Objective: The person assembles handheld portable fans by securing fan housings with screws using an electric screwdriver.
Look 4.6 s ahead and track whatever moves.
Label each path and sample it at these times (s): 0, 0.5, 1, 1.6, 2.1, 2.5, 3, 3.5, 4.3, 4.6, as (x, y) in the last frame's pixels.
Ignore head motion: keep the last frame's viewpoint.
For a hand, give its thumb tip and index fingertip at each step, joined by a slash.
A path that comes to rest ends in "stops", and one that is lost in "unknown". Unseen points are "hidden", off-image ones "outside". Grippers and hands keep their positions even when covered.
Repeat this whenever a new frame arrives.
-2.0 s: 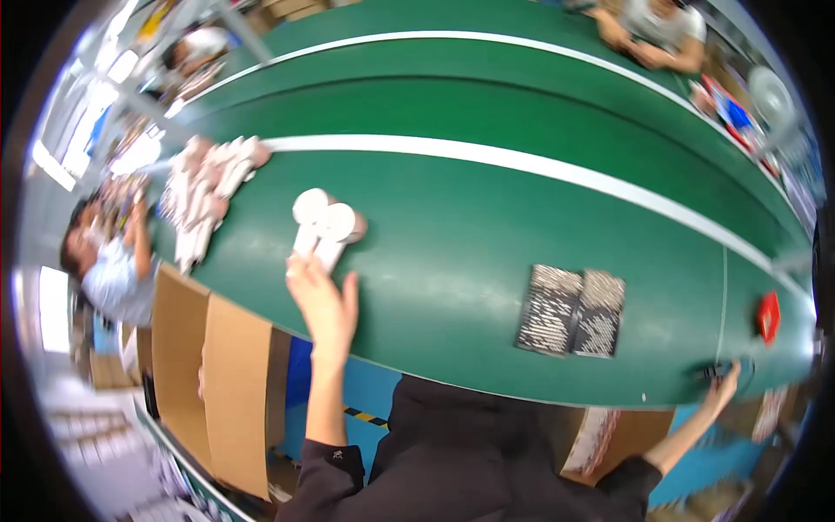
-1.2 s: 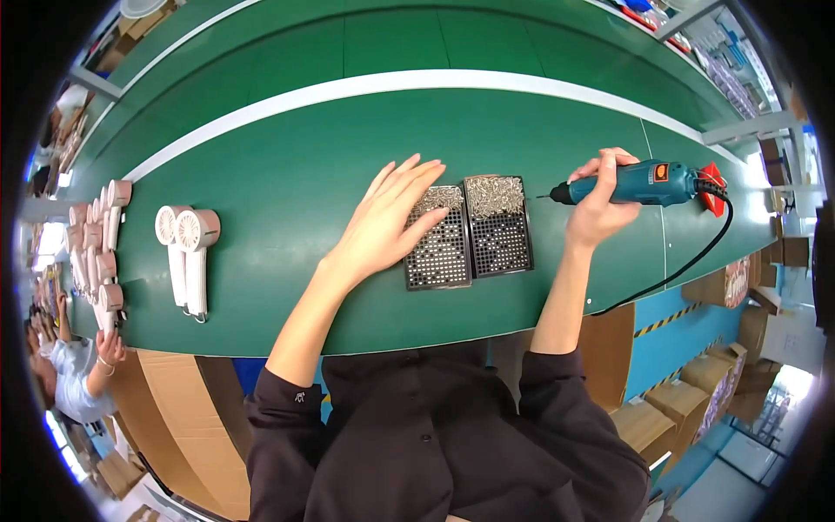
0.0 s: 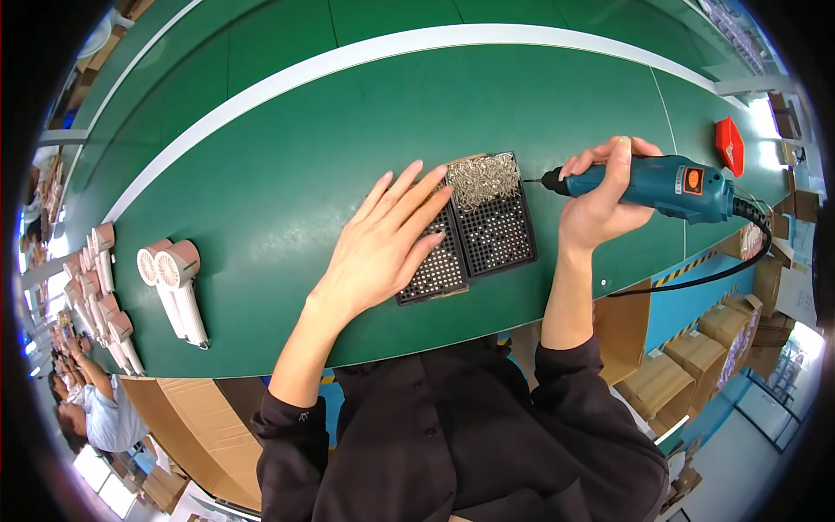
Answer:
teal electric screwdriver: (648, 184) (646, 184) (634, 139) (665, 182) (576, 272) (532, 223) (507, 199) (466, 222) hidden hidden
white and pink handheld fan: (181, 287) (181, 287) (181, 287) (181, 287) (179, 283) (240, 277) (316, 194) (314, 190) (317, 186) (325, 190)
left hand: (435, 235)/(444, 186) (422, 308)/(394, 194) (416, 304)/(386, 197) (416, 303)/(381, 201) (189, 289)/(165, 290) (258, 280)/(243, 278) (351, 207)/(329, 188) (351, 210)/(328, 179) (350, 200)/(328, 167) (368, 210)/(338, 173)
right hand: (622, 143)/(629, 135) (602, 142)/(615, 127) (598, 97)/(596, 100) (651, 117)/(649, 115) (529, 220)/(555, 179) (463, 181)/(496, 147) (448, 164)/(476, 134) (407, 193)/(448, 168) unknown

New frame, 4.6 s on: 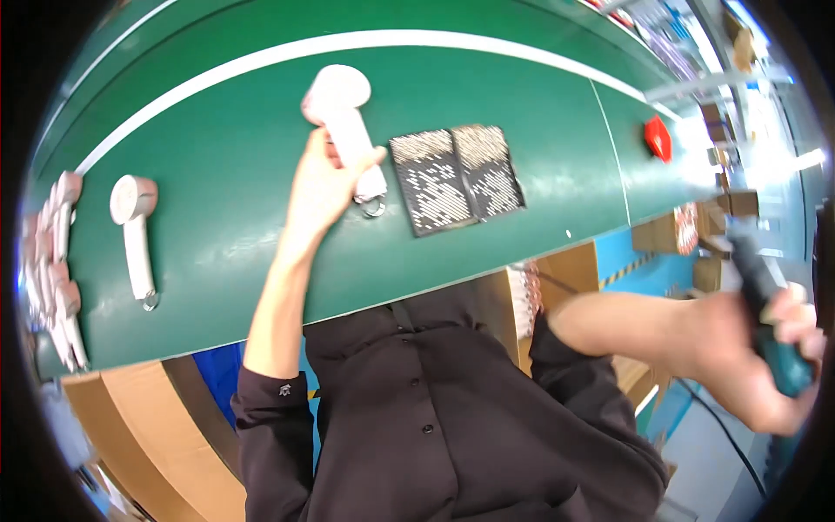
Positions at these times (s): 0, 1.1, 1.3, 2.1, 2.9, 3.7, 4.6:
teal electric screwdriver: hidden (606, 202) (589, 201) (601, 184) (504, 141) (490, 159) (513, 112)
white and pink handheld fan: (346, 130) (351, 152) (351, 152) (356, 153) (351, 143) (352, 140) (326, 206)
left hand: (382, 152)/(349, 128) (414, 233)/(412, 183) (414, 238)/(419, 206) (376, 185)/(337, 180) (387, 167)/(371, 153) (387, 168)/(369, 153) (327, 262)/(301, 216)

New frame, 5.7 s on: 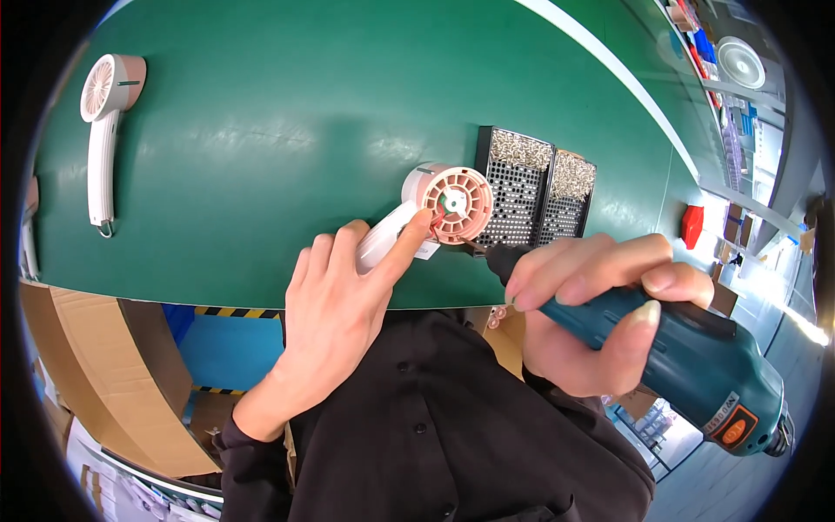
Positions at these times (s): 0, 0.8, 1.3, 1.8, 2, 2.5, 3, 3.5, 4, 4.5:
teal electric screwdriver: (665, 350) (631, 373) (673, 243) (672, 256) (683, 309) (642, 320) (644, 318) (671, 245) (665, 241) (656, 244)
left hand: (372, 272)/(422, 216) (374, 272)/(427, 215) (381, 265)/(421, 212) (374, 270)/(421, 220) (378, 282)/(435, 232) (380, 282)/(435, 233) (382, 281)/(434, 232) (389, 276)/(421, 224) (387, 276)/(422, 224) (392, 276)/(429, 224)
right hand: (649, 341)/(667, 273) (567, 354)/(615, 291) (649, 193)/(660, 176) (664, 215)/(677, 196) (710, 323)/(721, 263) (605, 286)/(616, 222) (564, 269)/(580, 222) (635, 190)/(652, 176) (620, 183)/(630, 173) (614, 187)/(630, 179)

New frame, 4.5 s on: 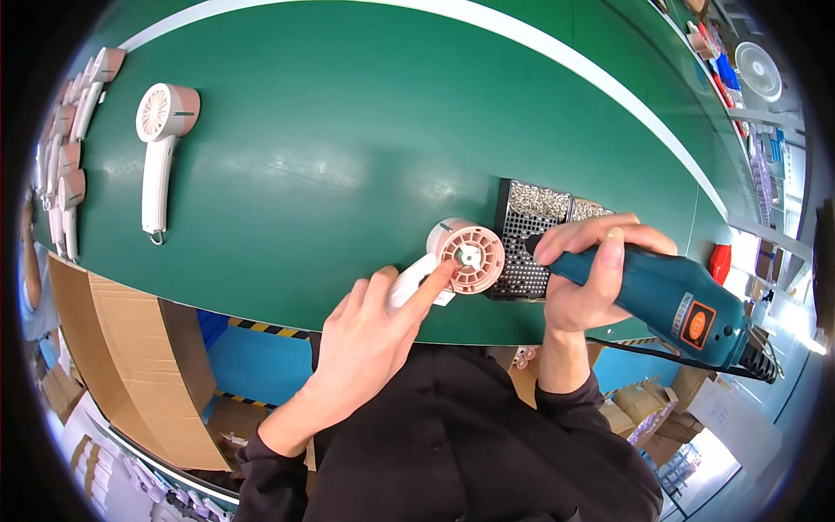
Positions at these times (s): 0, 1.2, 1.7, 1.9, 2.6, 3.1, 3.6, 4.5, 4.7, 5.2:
teal electric screwdriver: (652, 287) (672, 289) (663, 287) (654, 271) (666, 237) (675, 283) (685, 309) (683, 272) (688, 261) (696, 290)
white and pink handheld fan: (438, 270) (373, 246) stops
left hand: (414, 309)/(448, 265) (471, 328)/(484, 301) (494, 313)/(507, 269) (504, 310)/(506, 258) (521, 296)/(517, 248) (521, 297)/(513, 248) (503, 302)/(504, 252) (547, 407)/(572, 416) unknown
right hand: (611, 234)/(630, 225) (638, 238)/(654, 219) (621, 233)/(641, 218) (612, 218)/(633, 206) (663, 202)/(655, 194) (681, 256)/(671, 243) (690, 281)/(688, 274) (682, 250)/(678, 243) (684, 236)/(676, 231) (690, 258)/(684, 254)

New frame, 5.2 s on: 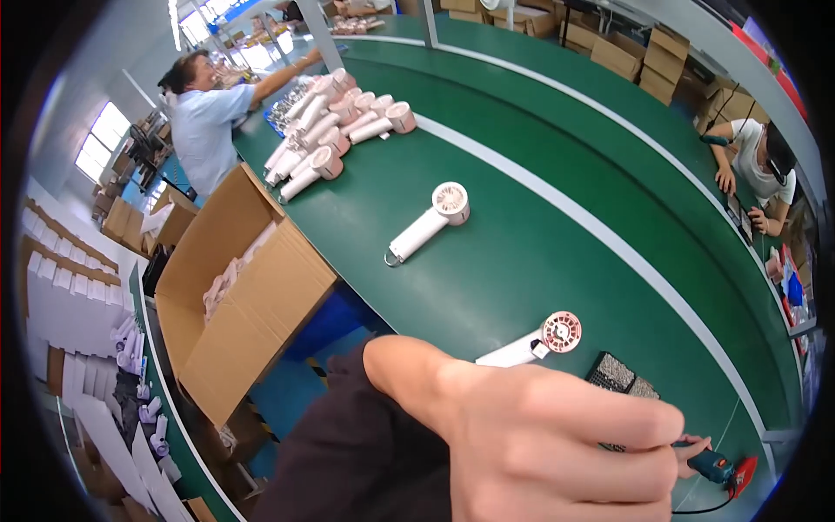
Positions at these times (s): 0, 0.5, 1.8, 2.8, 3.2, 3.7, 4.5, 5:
teal electric screwdriver: (707, 463) (707, 461) (703, 455) (695, 447) (695, 444) (663, 426) (643, 366) (658, 369)
white and pink handheld fan: (532, 346) (532, 346) (530, 343) (529, 363) (528, 371) (542, 384) (546, 393) (545, 383)
left hand: (660, 464)/(584, 499) (480, 520)/outside (508, 360)/(536, 327) unknown
right hand: (707, 437)/(705, 436) (709, 436)/(705, 435) (709, 435)/(701, 437) (695, 421)/(698, 423) (694, 418)/(695, 421) (691, 441)/(696, 398) (640, 353)/(651, 346) (628, 360)/(647, 351)

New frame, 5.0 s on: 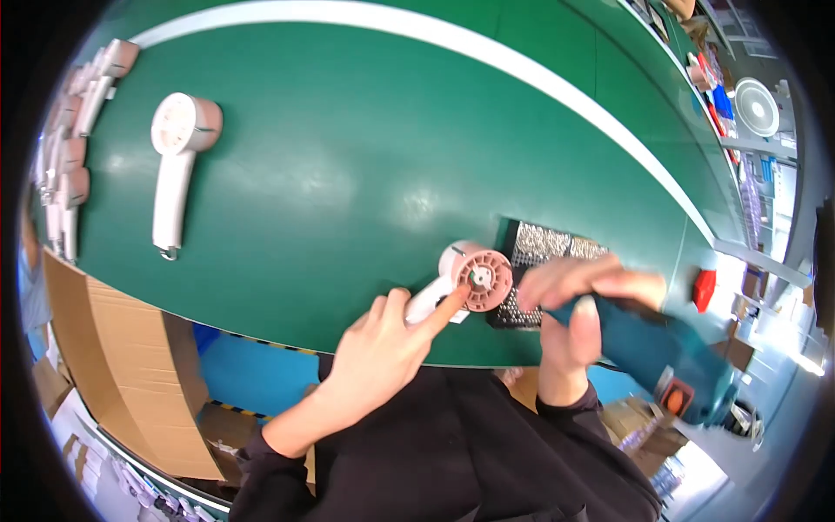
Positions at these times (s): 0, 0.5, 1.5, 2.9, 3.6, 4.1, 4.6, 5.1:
teal electric screwdriver: (646, 346) (673, 376) (681, 372) (640, 373) (599, 382) (593, 395) (667, 329) (660, 325)
white and pink handheld fan: (451, 287) (467, 76) (476, 134) stops
white and pink handheld fan: (177, 161) (177, 161) (161, 162) (431, 223) (432, 226) (433, 221) (418, 259) (439, 292)
left hand: (416, 330)/(461, 287) (451, 125)/(463, 62) (180, 154)/(139, 152) (472, 284)/(442, 242) (475, 285)/(442, 245) (475, 285)/(443, 244) (409, 312)/(387, 276) (397, 330)/(429, 289)
right hand: (590, 324)/(619, 293) (690, 387)/(696, 343) (690, 379)/(702, 334) (659, 381)/(662, 336) (595, 387)/(610, 335) (559, 403)/(586, 359) (664, 295)/(678, 282) (644, 282)/(651, 273)

